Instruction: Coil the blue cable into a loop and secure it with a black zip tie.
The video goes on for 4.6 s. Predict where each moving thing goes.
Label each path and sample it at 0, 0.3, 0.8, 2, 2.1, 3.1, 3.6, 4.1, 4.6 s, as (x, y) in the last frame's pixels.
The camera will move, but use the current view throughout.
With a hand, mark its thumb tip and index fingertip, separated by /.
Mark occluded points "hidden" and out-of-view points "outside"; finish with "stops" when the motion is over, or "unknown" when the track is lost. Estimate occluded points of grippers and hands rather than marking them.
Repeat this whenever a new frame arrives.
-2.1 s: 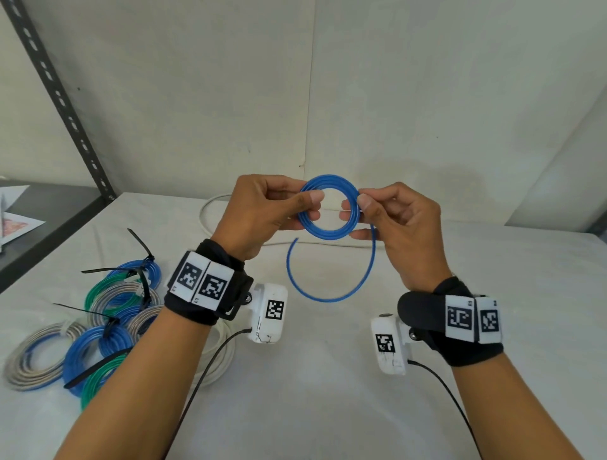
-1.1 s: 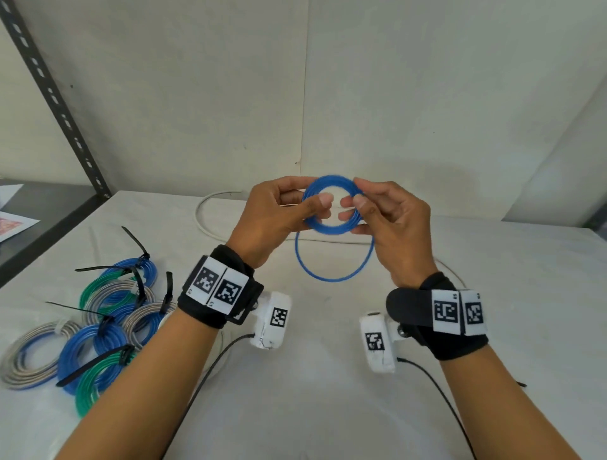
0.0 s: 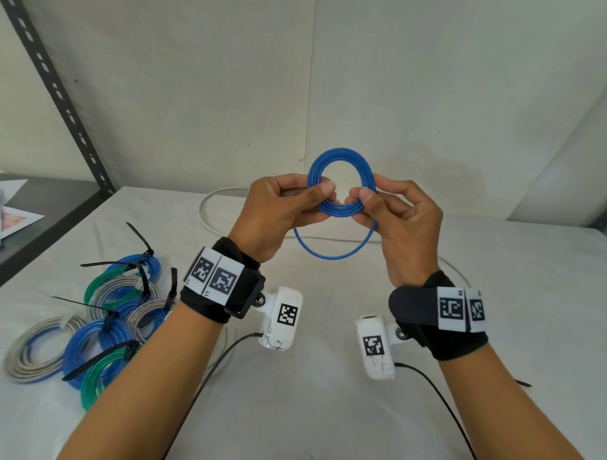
blue cable: (340, 183) (323, 252) (320, 222) (327, 230) (323, 206) (329, 201) (329, 190) (316, 220) (329, 239)
left hand: (326, 187)/(328, 186) (321, 234)/(321, 231) (312, 206)/(310, 204) (317, 218)/(316, 214) (305, 196)/(305, 194) (310, 202)/(312, 197) (310, 192)/(312, 183) (312, 174)/(321, 194) (332, 196)/(329, 223)
right hand: (366, 193)/(372, 183) (340, 238)/(337, 227) (353, 209)/(351, 198) (351, 214)/(352, 202) (355, 206)/(363, 203) (362, 201)/(362, 189) (363, 197)/(367, 191) (343, 216)/(342, 193) (349, 227)/(345, 212)

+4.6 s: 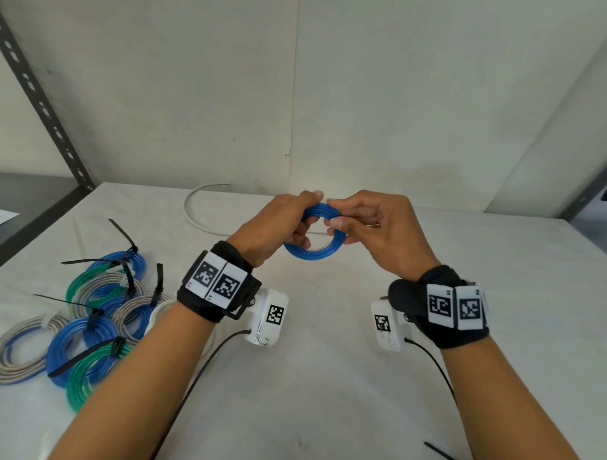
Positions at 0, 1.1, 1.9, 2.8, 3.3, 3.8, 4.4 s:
blue cable: (315, 232) (342, 259) (322, 238) (330, 228) (332, 231) (341, 234) (352, 249)
black zip tie: hidden (362, 291) (336, 258) (337, 229) (345, 232) (354, 233) (370, 220)
left hand: (318, 190)/(316, 217) (341, 224)/(336, 245) (318, 206)/(323, 220) (335, 194)/(350, 200) (341, 199)/(356, 206) (348, 205)/(359, 214) (357, 216)/(369, 226)
right hand: (335, 220)/(330, 206) (383, 287)/(386, 285) (349, 249)/(349, 249) (355, 207)/(346, 239) (358, 205)/(353, 236) (362, 195)/(359, 222) (383, 192)/(378, 198)

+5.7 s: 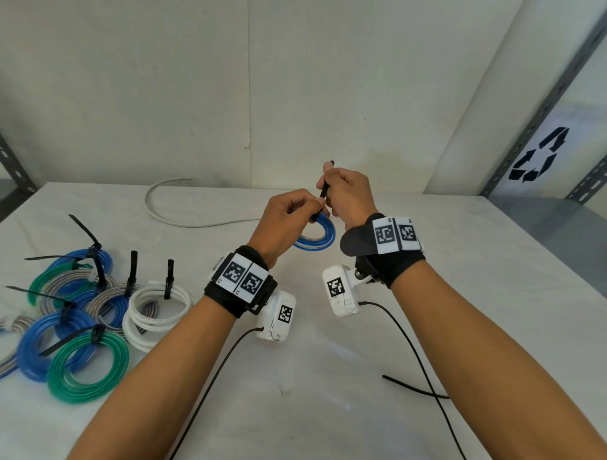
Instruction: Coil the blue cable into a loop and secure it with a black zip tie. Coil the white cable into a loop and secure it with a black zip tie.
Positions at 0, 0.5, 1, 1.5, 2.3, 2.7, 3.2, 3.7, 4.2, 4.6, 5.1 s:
blue cable: (313, 231) (307, 232) (282, 217) (258, 213) (185, 313) (186, 343) (215, 353) stops
white cable: (232, 222) (232, 222) (232, 222) (232, 222) (232, 222) (232, 222) (232, 222) (307, 221) (276, 222) (334, 225) (347, 161)
black zip tie: (323, 193) (312, 195) (275, 180) (254, 185) (125, 315) (159, 342) (208, 343) stops
left hand: (317, 200)/(324, 213) (309, 201)/(317, 212) (273, 178)/(284, 191) (234, 220)/(242, 214) (175, 286)/(191, 283) (162, 288)/(166, 273) (236, 228)/(242, 220) (340, 271)/(328, 259) (357, 256)/(339, 245) (273, 130)/(269, 156) (198, 121)/(210, 134)
right hand: (328, 166)/(321, 190) (317, 172)/(311, 186) (292, 182)/(289, 202) (279, 205)/(271, 210) (208, 277)/(217, 268) (208, 332)/(219, 322) (250, 308)/(262, 301) (390, 257)/(396, 257) (349, 227)/(346, 233) (338, 201)/(344, 211) (382, 170)/(369, 174)

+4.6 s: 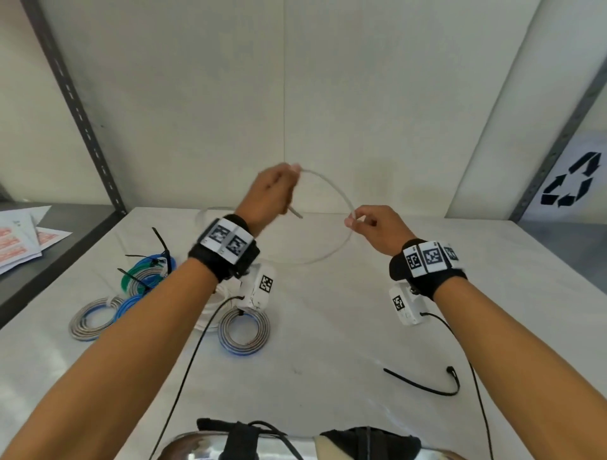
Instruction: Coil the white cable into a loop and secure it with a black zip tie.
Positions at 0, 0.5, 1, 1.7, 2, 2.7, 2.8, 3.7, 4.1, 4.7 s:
white cable: (341, 237) (352, 187) (309, 193) (313, 204) (280, 179) (287, 187) (292, 194) (254, 188) (236, 184) (273, 186)
left hand: (292, 165)/(288, 183) (241, 161)/(249, 170) (298, 180)/(292, 197) (291, 182)/(290, 202) (236, 172)/(237, 178) (283, 162)/(284, 185) (287, 170)/(287, 193) (239, 165)/(236, 183) (215, 165)/(219, 179) (252, 172)/(257, 189)
right hand: (348, 219)/(353, 228) (386, 194)/(376, 197) (320, 181)/(328, 204) (343, 168)/(341, 194) (339, 185)/(342, 190) (285, 191)/(294, 202) (286, 200)/(296, 194) (322, 188)/(318, 186) (326, 208)/(316, 200) (298, 212)/(291, 208)

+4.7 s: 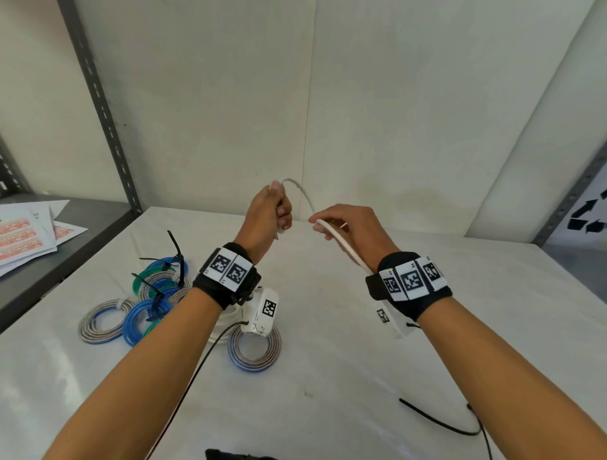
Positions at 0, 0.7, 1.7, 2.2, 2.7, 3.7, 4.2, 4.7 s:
white cable: (299, 201) (315, 236) (296, 223) (285, 216) (284, 211) (298, 252) (316, 240) (348, 259)
left hand: (274, 182)/(278, 200) (310, 213)/(303, 237) (280, 186)/(285, 212) (256, 181)/(258, 211) (268, 194)/(282, 204) (283, 222)/(280, 205) (302, 207)/(314, 227) (338, 226)/(344, 237)
right hand: (319, 226)/(312, 221) (318, 204)/(319, 211) (322, 207)/(330, 209) (317, 228)/(303, 222) (295, 223)/(299, 225) (297, 218)/(298, 228) (314, 205)/(315, 215) (361, 227)/(362, 239)

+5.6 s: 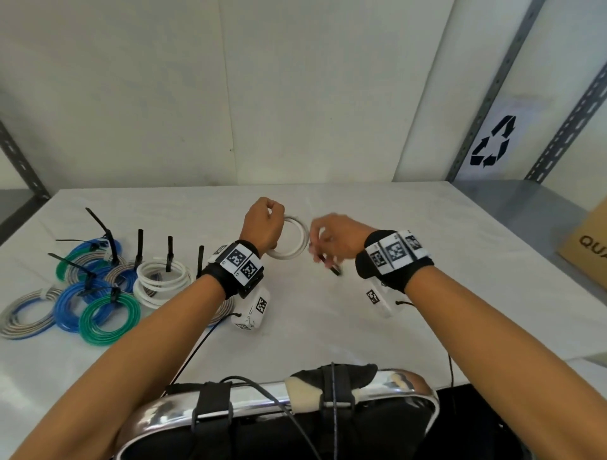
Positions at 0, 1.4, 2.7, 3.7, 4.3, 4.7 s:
white cable: (287, 237) (255, 220) (253, 222) (271, 230) (267, 224) (274, 225)
black zip tie: (329, 264) (239, 188) (236, 182) (254, 177) (228, 172) (252, 164)
left hand: (276, 205)/(279, 210) (246, 187)/(256, 193) (246, 191)/(255, 196) (258, 200)/(267, 211) (251, 179)/(252, 212) (264, 192)/(267, 214)
right hand: (314, 251)/(318, 251) (264, 194)/(268, 196) (257, 202)/(260, 211) (277, 172)/(279, 174) (262, 177)/(265, 181) (281, 172)/(282, 175)

